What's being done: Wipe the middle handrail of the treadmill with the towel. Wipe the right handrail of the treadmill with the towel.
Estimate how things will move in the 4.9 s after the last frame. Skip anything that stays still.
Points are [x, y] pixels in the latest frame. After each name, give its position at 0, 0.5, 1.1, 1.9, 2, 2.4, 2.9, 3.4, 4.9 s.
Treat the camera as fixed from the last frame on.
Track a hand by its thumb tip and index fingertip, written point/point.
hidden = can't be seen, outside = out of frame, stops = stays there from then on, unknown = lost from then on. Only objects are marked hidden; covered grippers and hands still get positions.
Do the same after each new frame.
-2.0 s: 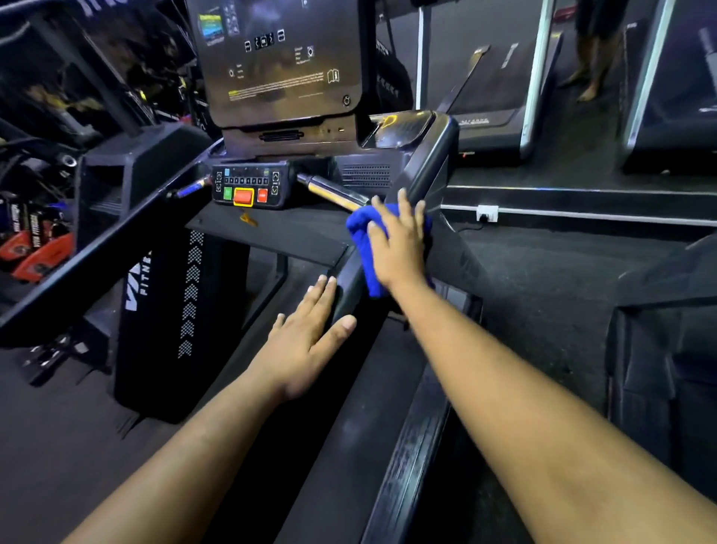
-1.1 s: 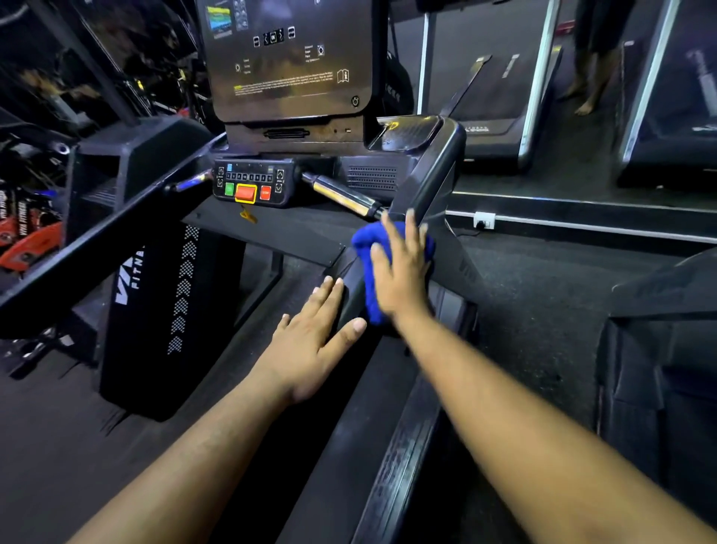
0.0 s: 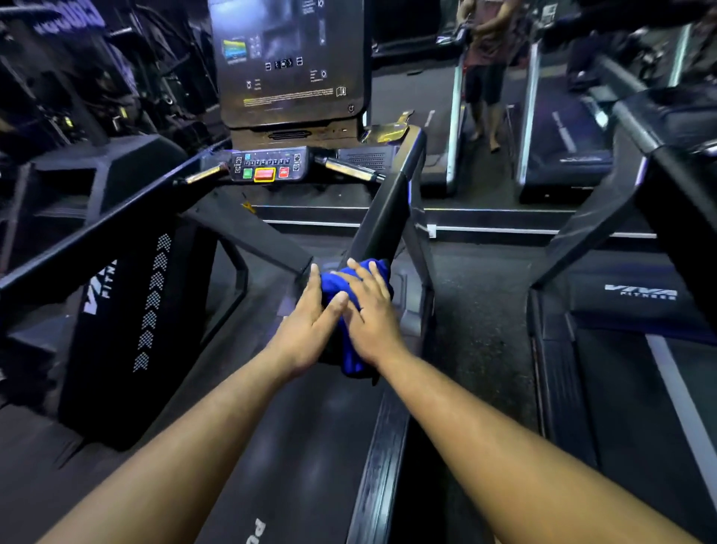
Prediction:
blue and black microfiber towel: [353, 303] [417, 403] outside outside outside outside outside outside [690, 205]
left hand: [342, 295]/[311, 266] [413, 355]/[414, 325] outside/[678, 415] outside outside [695, 263]/outside [679, 258]/[716, 225] [672, 250]/[712, 211] [693, 165]/outside
right hand: [344, 301]/[336, 275] [424, 373]/[439, 316] outside outside outside outside outside outside/[716, 253] [668, 186]/outside

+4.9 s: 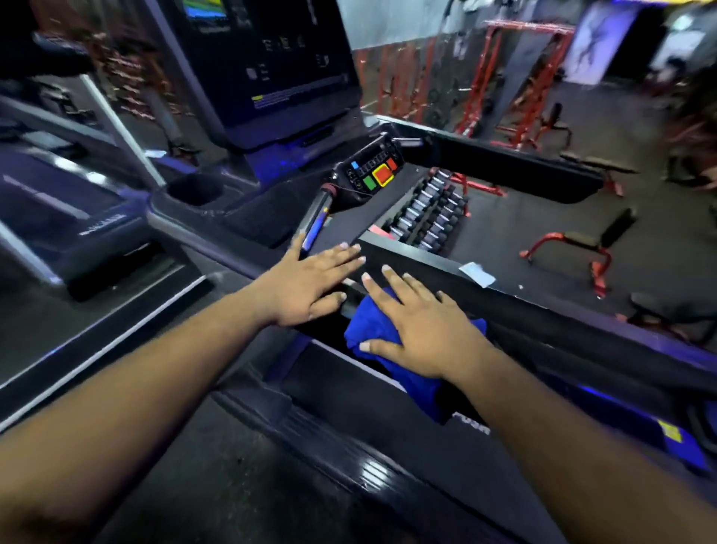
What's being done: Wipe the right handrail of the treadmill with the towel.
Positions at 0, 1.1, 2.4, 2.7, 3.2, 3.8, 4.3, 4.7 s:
blue and black microfiber towel: [401, 353] [330, 307] [479, 412] [492, 385] [532, 391] [573, 401] [550, 423] [550, 393]
left hand: [342, 295]/[362, 258] [261, 259]/[315, 231] [357, 353]/[432, 325] [361, 352]/[434, 320] [364, 354]/[436, 314] [367, 359]/[433, 307] [367, 358]/[436, 312] [366, 356]/[432, 302]
right hand: [361, 341]/[366, 272] [301, 268]/[347, 266] [480, 401]/[494, 431] [513, 368]/[568, 390] [549, 352]/[571, 368] [580, 379]/[634, 410] [534, 397]/[568, 445] [561, 376]/[596, 384]

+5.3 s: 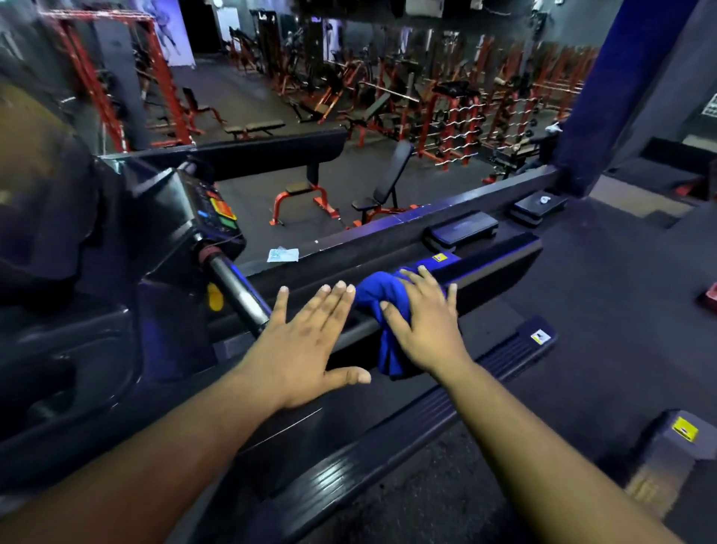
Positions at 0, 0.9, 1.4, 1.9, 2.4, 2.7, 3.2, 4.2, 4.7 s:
blue and black microfiber towel: [392, 317] [238, 393] [249, 347] [221, 300] [107, 442] [89, 459] outside outside [21, 467]
left hand: [370, 374]/[347, 285] [190, 431]/[164, 319] [148, 408]/[136, 312] [126, 408]/[127, 317] [3, 475]/[10, 362] outside outside outside outside
right hand: [390, 306]/[395, 283] [199, 381]/[221, 334] [219, 331]/[248, 280] [234, 324]/[214, 271] [35, 470]/[110, 366] [50, 471]/[110, 368] outside outside outside/[29, 421]

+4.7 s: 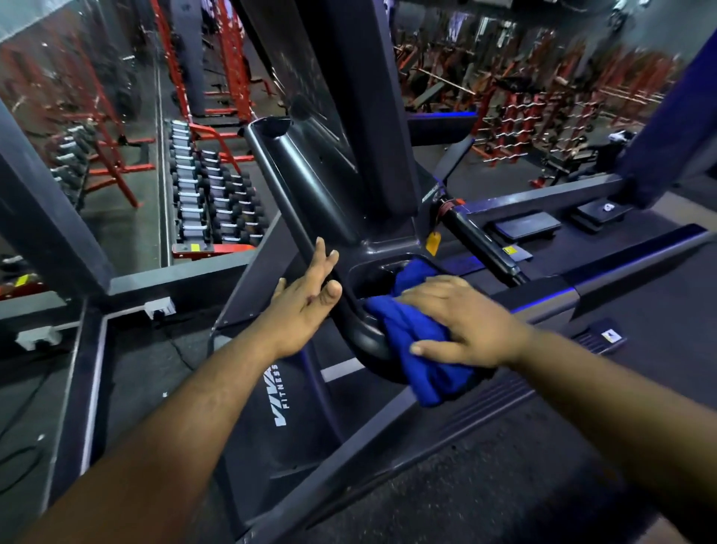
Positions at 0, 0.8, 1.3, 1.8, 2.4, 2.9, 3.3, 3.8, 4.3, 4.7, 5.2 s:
blue and black microfiber towel: [426, 331] [385, 332] [414, 262] [394, 269] [349, 305] [361, 309] [365, 320] [418, 298] [426, 276] [442, 296] [529, 288]
left hand: [338, 284]/[326, 240] [336, 285]/[328, 236] [309, 306]/[329, 244] [288, 325]/[319, 233] [303, 323]/[330, 239] [310, 294]/[352, 239] [308, 280]/[353, 238] [312, 263]/[352, 236] [318, 272]/[352, 236] [350, 312]/[370, 245] [502, 336]/[499, 259]
right hand: [414, 336]/[407, 304] [352, 320]/[364, 296] [424, 240]/[435, 253] [347, 260]/[388, 243] [323, 307]/[356, 290] [334, 289]/[363, 313] [346, 307]/[378, 316] [405, 303]/[440, 262] [413, 284]/[445, 267] [437, 306]/[463, 288] [519, 300]/[544, 279]

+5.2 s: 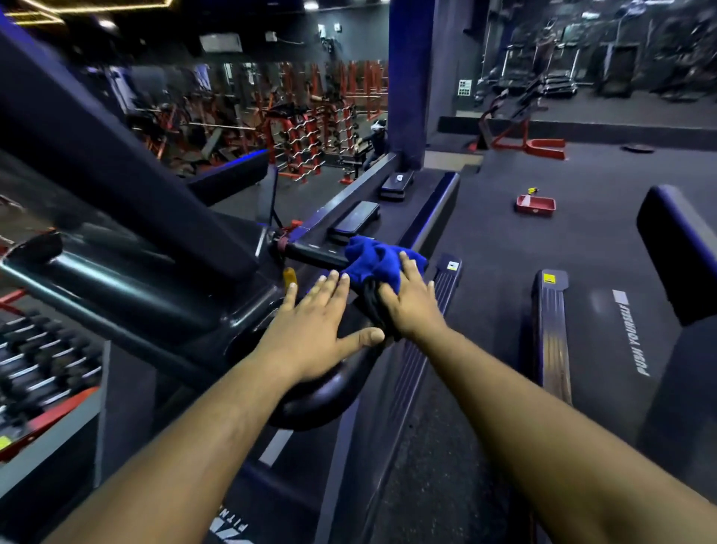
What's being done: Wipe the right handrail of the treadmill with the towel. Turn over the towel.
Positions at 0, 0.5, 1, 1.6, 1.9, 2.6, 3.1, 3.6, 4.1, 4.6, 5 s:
blue and black microfiber towel: [379, 275] [413, 227] [428, 212] [434, 202] [441, 182] [506, 159] [509, 145] [530, 144] [453, 138] [402, 145] [376, 156]
left hand: [379, 328]/[344, 268] [432, 246]/[388, 219] [439, 214]/[404, 194] [449, 198]/[418, 187] [455, 182]/[423, 177] [500, 141]/[497, 144] [506, 138]/[501, 138] [498, 139]/[497, 143] [444, 136]/[446, 143] [393, 138]/[390, 151] [365, 150]/[370, 159]
right hand: [377, 289]/[384, 262] [412, 233]/[412, 221] [426, 229]/[428, 208] [436, 205]/[438, 191] [446, 179]/[443, 171] [516, 150]/[524, 135] [530, 139]/[532, 138] [520, 129]/[521, 128] [453, 124]/[452, 123] [399, 129]/[398, 128] [358, 141]/[358, 137]

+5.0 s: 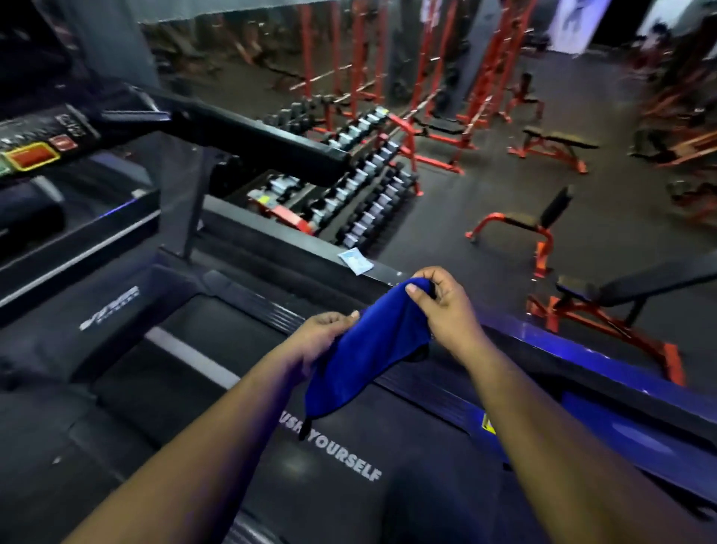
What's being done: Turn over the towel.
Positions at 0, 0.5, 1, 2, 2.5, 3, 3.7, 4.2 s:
blue and black microfiber towel: [367, 348] [315, 252] [199, 229] [62, 178] [80, 215] [116, 244] outside outside
left hand: [361, 308]/[347, 329] [340, 202]/[327, 208] [143, 223]/[177, 245] [17, 122]/[24, 108] outside [54, 232]/[45, 223] outside outside
right hand: [407, 286]/[410, 281] [349, 213]/[324, 178] [186, 174]/[185, 171] [103, 177]/[111, 177] [95, 158]/[137, 157] [38, 212]/[57, 219] outside [41, 240]/[32, 235]

